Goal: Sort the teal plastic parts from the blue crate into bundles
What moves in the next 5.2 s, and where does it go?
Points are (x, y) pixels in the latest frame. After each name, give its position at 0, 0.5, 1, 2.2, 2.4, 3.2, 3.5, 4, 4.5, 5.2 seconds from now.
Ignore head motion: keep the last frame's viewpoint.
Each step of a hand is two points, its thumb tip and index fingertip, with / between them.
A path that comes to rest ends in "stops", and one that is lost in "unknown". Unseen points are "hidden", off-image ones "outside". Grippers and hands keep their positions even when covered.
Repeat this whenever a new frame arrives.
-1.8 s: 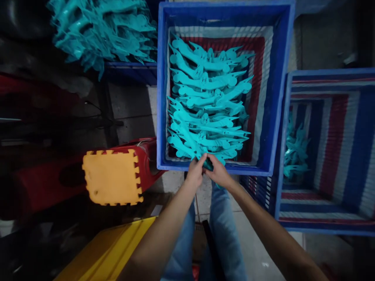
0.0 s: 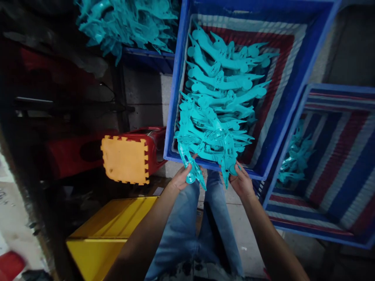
bundle of teal plastic parts: (187, 147) (194, 140) (303, 158) (233, 151) (263, 149) (208, 156) (205, 152) (242, 150) (303, 150) (342, 166)
flat teal plastic part: (226, 144) (232, 143) (326, 124) hidden hidden hidden hidden hidden hidden hidden
flat teal plastic part: hidden hidden hidden (252, 153) (332, 117) hidden hidden hidden hidden hidden
left hand: (191, 163)/(197, 155) (191, 157)/(198, 152) (285, 179)/(279, 161) (251, 167)/(241, 163) (281, 185)/(267, 174) (221, 169)/(214, 169) (229, 161)/(219, 159) (261, 166)/(244, 158) (312, 199)/(288, 181) (338, 203)/(313, 185)
right hand: (236, 165)/(232, 158) (242, 166)/(238, 159) (301, 195)/(303, 184) (260, 163)/(254, 158) (322, 170)/(317, 165) (225, 147)/(223, 136) (236, 151)/(231, 142) (261, 169)/(254, 157) (306, 194)/(301, 178) (331, 216)/(330, 191)

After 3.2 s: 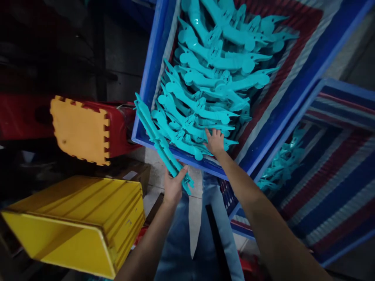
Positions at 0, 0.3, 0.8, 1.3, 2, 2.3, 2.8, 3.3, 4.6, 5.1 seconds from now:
bundle of teal plastic parts: (162, 144) (168, 137) (208, 142) (267, 150) (300, 175) (191, 150) hidden hidden (67, 126) (67, 126)
bundle of teal plastic parts: hidden hidden hidden hidden hidden hidden hidden hidden (218, 159) (168, 156)
left hand: (187, 166)/(180, 163) (199, 157)/(190, 153) (232, 171)/(216, 157) (283, 230)/(261, 197) (317, 241)/(290, 207) (213, 189)/(203, 178) unknown
right hand: (206, 141)/(207, 128) (213, 147)/(212, 135) (233, 174)/(229, 158) (278, 216)/(278, 194) (301, 255)/(309, 220) (232, 186)/(220, 168) (216, 150)/(213, 140) (207, 156)/(203, 146) (239, 183)/(235, 170) (209, 160)/(206, 148)

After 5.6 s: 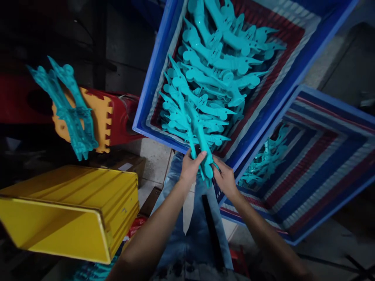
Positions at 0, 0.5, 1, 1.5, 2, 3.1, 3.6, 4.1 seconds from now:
bundle of teal plastic parts: (192, 139) (210, 130) (237, 142) (221, 151) (118, 125) (167, 136) (191, 140) (235, 148)
flat teal plastic part: (202, 140) (267, 123) (343, 139) (232, 160) (202, 145) hidden hidden hidden
flat teal plastic part: hidden hidden hidden hidden hidden (198, 135) (207, 143) hidden
left hand: (206, 151)/(202, 148) (227, 163)/(221, 158) (232, 167)/(237, 167) (192, 187)/(206, 178) (133, 151)/(134, 152) (189, 151)/(184, 150) (206, 161)/(200, 155) (243, 188)/(235, 174)
right hand: (213, 164)/(208, 155) (269, 173)/(272, 164) (314, 199)/(319, 191) (259, 155)/(278, 134) (231, 161)/(240, 156) (213, 152)/(211, 139) (219, 161)/(214, 151) unknown

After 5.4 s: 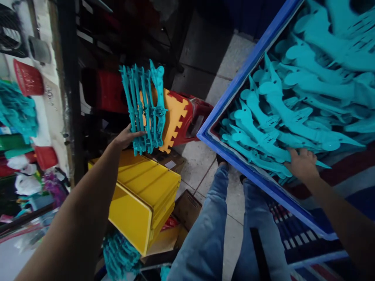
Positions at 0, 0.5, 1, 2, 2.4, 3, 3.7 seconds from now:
bundle of teal plastic parts: (136, 111) (149, 111) stops
bundle of teal plastic parts: hidden hidden hidden outside (250, 158) (279, 184) outside
flat teal plastic part: (267, 144) (269, 148) (298, 140) hidden outside hidden hidden
left hand: (148, 132)/(144, 124) (148, 138)/(148, 131) (146, 120)/(141, 115) unknown
right hand: (286, 159)/(290, 149) (287, 172)/(290, 161) (301, 187)/(302, 167) outside (280, 172)/(276, 159) (311, 221)/(299, 199) unknown

